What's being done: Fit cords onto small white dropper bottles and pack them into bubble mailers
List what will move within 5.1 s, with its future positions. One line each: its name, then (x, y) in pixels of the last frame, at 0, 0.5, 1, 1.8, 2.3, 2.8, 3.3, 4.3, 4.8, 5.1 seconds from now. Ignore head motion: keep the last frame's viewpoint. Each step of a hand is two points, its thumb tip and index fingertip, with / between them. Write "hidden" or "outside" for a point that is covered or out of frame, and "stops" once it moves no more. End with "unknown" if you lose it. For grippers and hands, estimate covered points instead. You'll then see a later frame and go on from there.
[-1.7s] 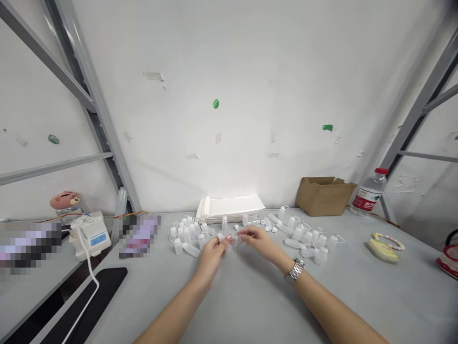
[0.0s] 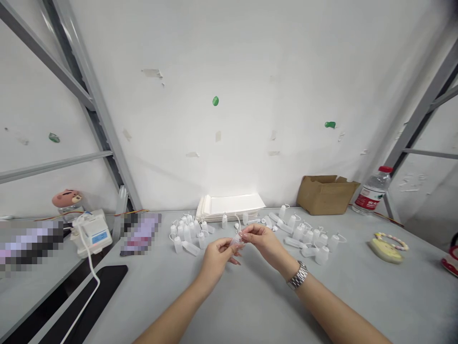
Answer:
thin white cord: (238, 222) (227, 232) (225, 240) (219, 233) (218, 234) (220, 235) (227, 238) (240, 234) stops
small white bottle cap: hidden hidden hidden hidden (267, 228) (251, 226) (241, 235) (244, 238) stops
left hand: (242, 243)/(244, 245) (241, 242)/(243, 242) (242, 245)/(242, 242) (234, 237)/(235, 229) (233, 235)/(233, 230) (237, 237)/(234, 234) (244, 244)/(241, 242) (244, 247)/(239, 232) (235, 250)/(231, 224) (236, 246)/(231, 225)
right hand: (242, 234)/(243, 235) (243, 233)/(239, 235) (240, 237)/(238, 236) (263, 222)/(258, 219) (274, 231)/(270, 234) (251, 225)/(247, 226) (243, 235)/(239, 234) (242, 236)/(244, 239) (241, 235)/(248, 250) (242, 235)/(246, 245)

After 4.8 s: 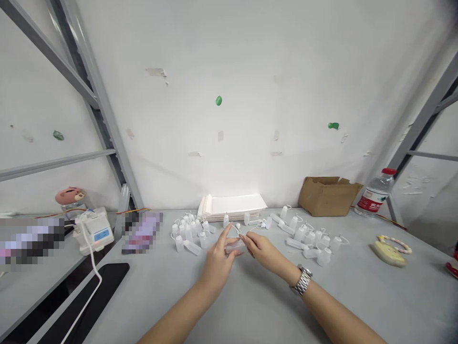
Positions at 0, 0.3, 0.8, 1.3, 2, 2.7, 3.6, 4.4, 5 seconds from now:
small white dropper bottle: (237, 245) (238, 243) (239, 243) (233, 238) (230, 236) (231, 236) (232, 238) (238, 244) (240, 246)
thin white cord: (238, 232) (239, 233) (239, 236) (239, 242) (238, 242) (238, 239) (243, 234) (250, 241) (251, 242)
small white bottle cap: (243, 240) (245, 241) (245, 240) (238, 233) (233, 230) (234, 231) (235, 233) (242, 239) (244, 242)
left hand: (236, 250)/(233, 224) (238, 246)/(233, 225) (243, 244)/(235, 225) (231, 241)/(235, 225) (236, 237)/(232, 227) (236, 239)/(233, 228) (238, 240)/(236, 230) (247, 247)/(244, 236) (247, 250)/(246, 238)
right hand: (242, 235)/(249, 250) (243, 235)/(247, 245) (246, 240)/(243, 239) (244, 229)/(242, 231) (243, 237)/(240, 235) (250, 230)/(247, 225) (253, 227)/(251, 225) (252, 228)/(255, 233) (251, 227)/(252, 228)

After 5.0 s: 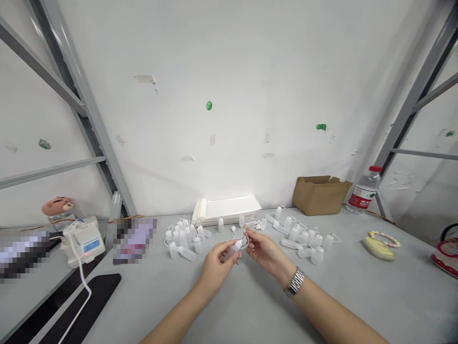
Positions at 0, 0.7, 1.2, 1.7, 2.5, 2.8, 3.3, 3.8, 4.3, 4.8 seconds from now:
small white dropper bottle: (234, 249) (234, 249) (234, 249) (234, 248) (232, 251) (232, 248) (230, 246) (229, 248) (231, 247) (246, 231)
small white bottle cap: (238, 245) (238, 244) (239, 245) (238, 244) (237, 248) (237, 244) (234, 242) (233, 243) (236, 241) (251, 225)
left hand: (241, 253)/(240, 241) (240, 253)/(239, 242) (240, 252)/(239, 242) (240, 252)/(240, 243) (239, 252)/(240, 244) (238, 250)/(238, 242) (236, 248)/(235, 239) (234, 249)/(234, 241) (235, 249)/(226, 231) (228, 248)/(230, 242)
right hand: (245, 229)/(246, 230) (243, 233)/(243, 236) (243, 233)/(244, 238) (242, 230)/(246, 240) (239, 234)/(245, 245) (245, 226)/(244, 235) (244, 230)/(238, 230) (243, 231)/(239, 247) (234, 241)/(232, 240) (250, 223)/(249, 224)

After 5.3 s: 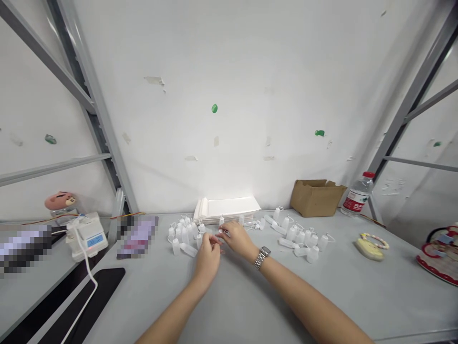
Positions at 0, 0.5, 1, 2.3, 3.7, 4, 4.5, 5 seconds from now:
small white dropper bottle: (241, 220) (242, 220) (248, 218) (226, 237) (227, 238) (229, 239) (234, 242) (235, 242)
thin white cord: hidden hidden hidden hidden (255, 227) (254, 213) (234, 230) (234, 229)
left hand: (215, 244)/(217, 241) (221, 247)/(221, 244) (238, 247)/(238, 239) (233, 238)/(233, 236) (234, 239)/(235, 238) (236, 240)/(237, 240) (241, 245)/(241, 247) (243, 246)/(240, 249)
right hand: (219, 233)/(218, 231) (242, 219)/(238, 214) (254, 214)/(252, 210) (256, 227)/(255, 224) (258, 228)/(255, 228) (257, 216)/(258, 219) (243, 234)/(244, 234) (241, 234)/(243, 233)

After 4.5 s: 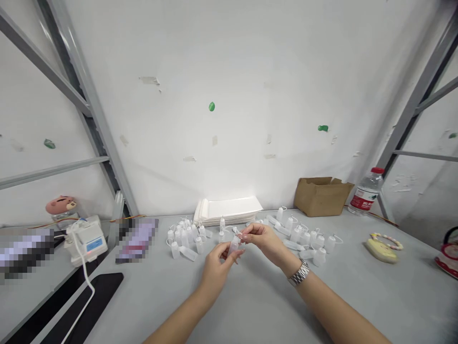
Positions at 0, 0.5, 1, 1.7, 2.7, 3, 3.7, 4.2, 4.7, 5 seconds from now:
thin white cord: (233, 232) (234, 232) (224, 243) (225, 242) (223, 240) (219, 233) (220, 236) (218, 244) (223, 245) (225, 239)
small white bottle cap: hidden hidden hidden hidden hidden hidden (258, 225) (244, 229) (241, 239) (244, 240)
left hand: (242, 248)/(242, 251) (243, 249)/(241, 252) (242, 251)/(241, 249) (239, 249)/(240, 250) (239, 248)/(239, 249) (235, 244)/(227, 228) (236, 244)/(232, 235) (233, 244)/(234, 235) (237, 249)/(241, 240) (236, 247)/(244, 250)
right hand: (243, 237)/(244, 236) (241, 237)/(243, 235) (239, 238)/(234, 238) (237, 240)/(233, 241) (237, 236)/(233, 246) (261, 217)/(257, 216) (257, 227)/(258, 227) (245, 229)/(244, 230) (242, 241)/(239, 238) (245, 240)/(242, 240)

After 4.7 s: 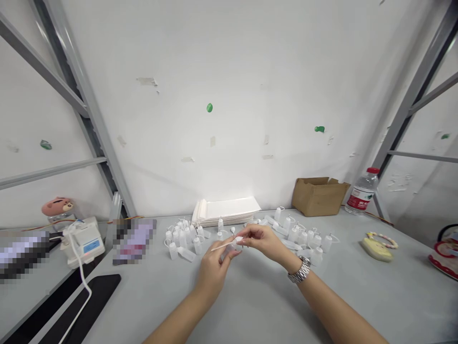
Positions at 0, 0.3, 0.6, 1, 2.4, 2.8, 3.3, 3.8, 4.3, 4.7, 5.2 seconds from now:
small white dropper bottle: (233, 247) (235, 244) (236, 246) (233, 246) (233, 245) (234, 246) (232, 235) (235, 239) (233, 245) (229, 241) (234, 246)
thin white cord: (221, 246) (223, 240) (226, 239) (228, 239) (219, 237) (219, 242) (230, 221) (233, 233) (238, 237) (237, 234) (241, 239)
left hand: (234, 249)/(239, 240) (234, 247)/(242, 250) (233, 247)/(242, 252) (233, 246)/(236, 241) (230, 242)/(232, 236) (228, 242)/(233, 241) (232, 242)/(229, 227) (232, 238)/(236, 248) (229, 250)/(235, 240) (231, 246)/(233, 239) (239, 248)/(241, 246)
right hand: (240, 241)/(237, 238) (242, 240)/(239, 240) (242, 244)/(240, 245) (238, 239)/(241, 245) (235, 246)/(234, 247) (233, 247)/(235, 250) (242, 230)/(243, 236) (241, 230)/(240, 234) (239, 233)/(247, 246) (246, 220)/(241, 233) (243, 230)/(240, 235)

